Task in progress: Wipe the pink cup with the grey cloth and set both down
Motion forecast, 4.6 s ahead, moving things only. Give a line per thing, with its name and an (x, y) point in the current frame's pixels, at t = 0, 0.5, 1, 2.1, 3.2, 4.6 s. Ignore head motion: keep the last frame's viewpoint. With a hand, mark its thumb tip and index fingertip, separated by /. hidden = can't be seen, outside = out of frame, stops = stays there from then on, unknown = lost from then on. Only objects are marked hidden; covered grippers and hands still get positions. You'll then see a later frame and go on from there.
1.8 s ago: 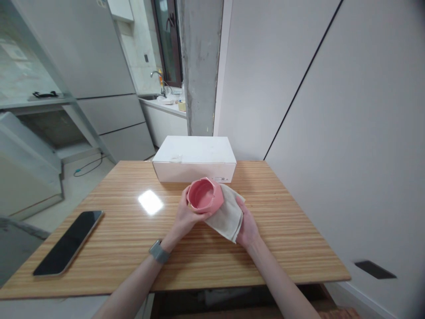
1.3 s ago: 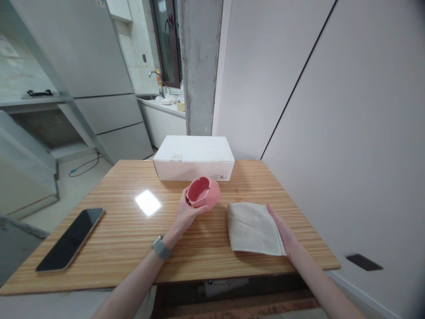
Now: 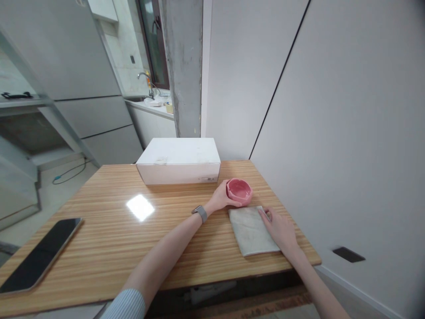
left hand: (243, 206)/(236, 181) (240, 207)/(231, 177) (184, 231)/(183, 239) (183, 243)/(178, 254) (184, 243)/(178, 253) (190, 238)/(186, 250)
right hand: (261, 212)/(264, 214) (266, 210)/(269, 210) (202, 235)/(203, 243) (196, 241)/(198, 249) stops

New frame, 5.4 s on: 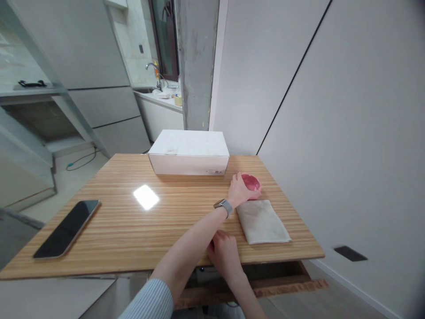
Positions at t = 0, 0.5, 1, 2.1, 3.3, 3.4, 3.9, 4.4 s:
pink cup: (250, 186) (208, 175) (155, 182) stops
grey cloth: (262, 222) (262, 222) (262, 222) (173, 228) (133, 225) stops
left hand: (264, 193)/(245, 173) (214, 176)/(201, 163) (164, 181)/(151, 174) (165, 228)/(167, 215) (192, 232)/(189, 240) stops
right hand: (213, 238)/(210, 242) (209, 234)/(209, 242) (210, 232)/(211, 242) (216, 251)/(212, 243) (210, 229)/(212, 238) stops

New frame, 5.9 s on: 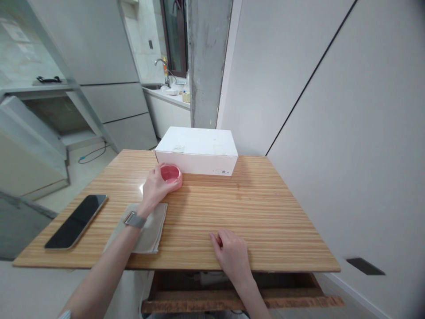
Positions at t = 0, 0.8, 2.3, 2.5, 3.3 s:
pink cup: (170, 177) (202, 185) (200, 186) (200, 185) (211, 193)
grey cloth: (145, 231) (145, 231) (232, 242) (242, 226) hidden
left hand: (181, 180)/(166, 164) (210, 200)/(197, 170) (220, 226)/(217, 203) (206, 195)/(196, 171) (202, 181)/(211, 181)
right hand: (213, 234)/(218, 245) (215, 233)/(219, 245) (240, 228)/(230, 227) (255, 217)/(247, 213) unknown

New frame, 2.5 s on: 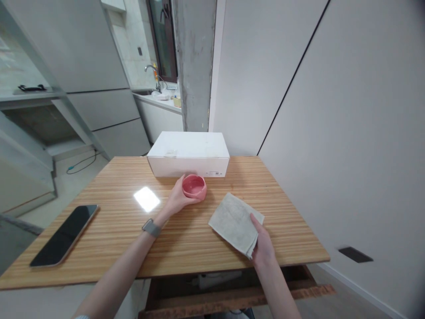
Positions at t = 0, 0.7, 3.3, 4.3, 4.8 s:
pink cup: (194, 188) (205, 195) (196, 197) (197, 197) (191, 203)
grey cloth: (235, 224) hidden (206, 195) (206, 194) (200, 205)
left hand: (200, 198)/(189, 174) (195, 184)/(204, 183) (195, 190)/(202, 191) (194, 189)/(204, 192) (191, 187)/(201, 194)

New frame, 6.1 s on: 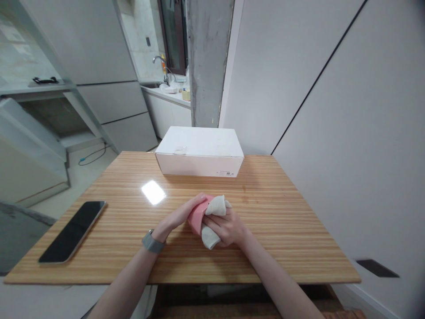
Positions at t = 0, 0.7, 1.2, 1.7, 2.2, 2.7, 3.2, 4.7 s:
pink cup: (199, 215) (210, 201) (201, 214) (212, 200) (201, 214) (210, 203) hidden (213, 208)
grey cloth: (214, 219) (225, 205) (216, 219) (225, 206) (215, 222) (224, 211) (227, 187) (225, 190)
left hand: (207, 195)/(213, 199) (205, 195)/(210, 195) (208, 195)/(214, 202) (207, 198)/(214, 191) (204, 193)/(211, 203) (204, 196)/(213, 190) unknown
right hand: (208, 233)/(198, 219) (216, 221)/(210, 202) (209, 233)/(200, 221) (218, 221)/(209, 204) (209, 232)/(199, 220) (215, 226)/(207, 209) (224, 200)/(220, 184) (231, 187)/(221, 187)

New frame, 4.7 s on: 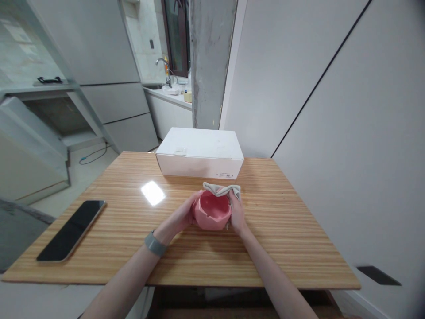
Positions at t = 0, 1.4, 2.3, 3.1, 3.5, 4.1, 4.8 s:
pink cup: (212, 210) (208, 193) (209, 193) (210, 194) (212, 198) (213, 200) (218, 202)
grey cloth: (224, 191) (224, 192) (225, 192) (227, 199) (222, 219) (222, 222) (235, 187)
left hand: (201, 192)/(212, 199) (204, 194)/(207, 188) (202, 192)/(209, 188) (201, 192)/(201, 180) (214, 225)/(200, 176) (217, 223)/(205, 180) (219, 220)/(211, 187)
right hand: (230, 189)/(221, 188) (227, 194)/(222, 185) (228, 195)/(222, 187) (231, 187)/(217, 183) (220, 191)/(208, 193) (224, 189)/(210, 192) (240, 186)/(224, 184)

